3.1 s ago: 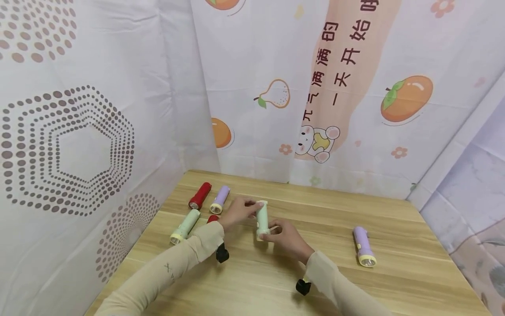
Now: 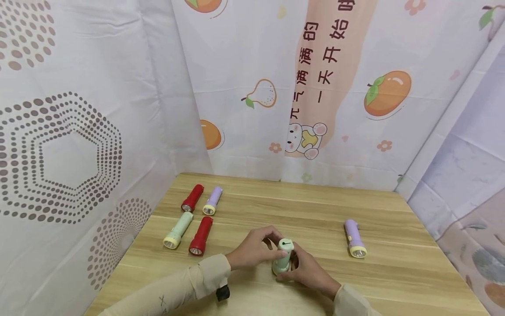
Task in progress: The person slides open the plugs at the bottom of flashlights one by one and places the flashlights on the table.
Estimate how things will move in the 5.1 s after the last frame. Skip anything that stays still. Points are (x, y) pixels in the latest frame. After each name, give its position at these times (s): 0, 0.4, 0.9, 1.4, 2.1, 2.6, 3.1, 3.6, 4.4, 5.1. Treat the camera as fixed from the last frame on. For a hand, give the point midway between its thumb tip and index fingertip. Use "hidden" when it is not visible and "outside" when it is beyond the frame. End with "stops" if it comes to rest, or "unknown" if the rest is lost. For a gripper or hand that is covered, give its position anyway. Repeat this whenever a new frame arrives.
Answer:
right hand: (277, 261) (280, 266) (279, 268) (279, 266) (280, 266) (280, 267) stops

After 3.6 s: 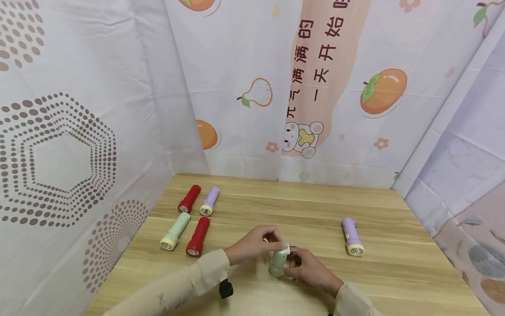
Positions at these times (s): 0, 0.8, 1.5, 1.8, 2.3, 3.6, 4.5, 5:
pale green flashlight: (279, 260) (279, 260) (279, 256) (281, 252) (286, 247) (302, 242) (312, 239) (318, 236)
left hand: (283, 248) (281, 254) (280, 247) (282, 240) (286, 232) (301, 225) (310, 222) (317, 220)
right hand: (277, 268) (276, 268) (277, 271) (280, 269) (284, 265) (300, 257) (311, 253) (318, 251)

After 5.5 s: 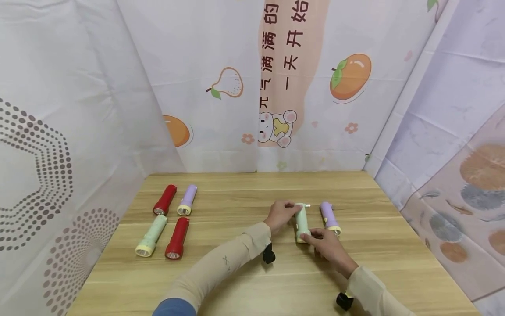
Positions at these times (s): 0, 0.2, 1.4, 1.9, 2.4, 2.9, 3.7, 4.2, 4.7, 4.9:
left hand: (301, 208) (301, 207) (300, 209) (300, 210) (295, 209) (284, 215) (271, 248) (266, 247) (246, 234) (235, 228)
right hand: (302, 236) (303, 235) (303, 230) (305, 228) (307, 223) (304, 223) (274, 253) (270, 254) (254, 251) (246, 248)

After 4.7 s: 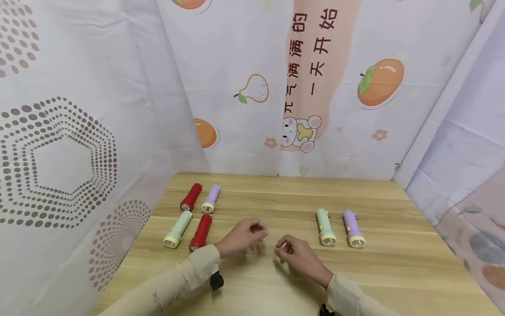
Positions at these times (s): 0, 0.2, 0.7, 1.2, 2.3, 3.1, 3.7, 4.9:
left hand: (266, 234) (255, 227) (228, 212) (208, 205) (197, 205) (201, 214) stops
right hand: (273, 252) (265, 248) (247, 246) (234, 246) (204, 251) (197, 250) (195, 252) (198, 249)

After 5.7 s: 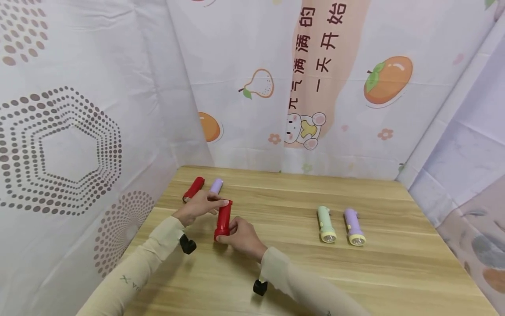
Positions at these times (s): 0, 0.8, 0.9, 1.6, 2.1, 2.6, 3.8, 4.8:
red flashlight: (223, 220) (260, 226) (263, 227) (276, 234) (278, 237) stops
left hand: (224, 204) (259, 211) (262, 213) (276, 221) (279, 225) (280, 233) stops
right hand: (220, 238) (258, 244) (261, 245) (274, 252) stops

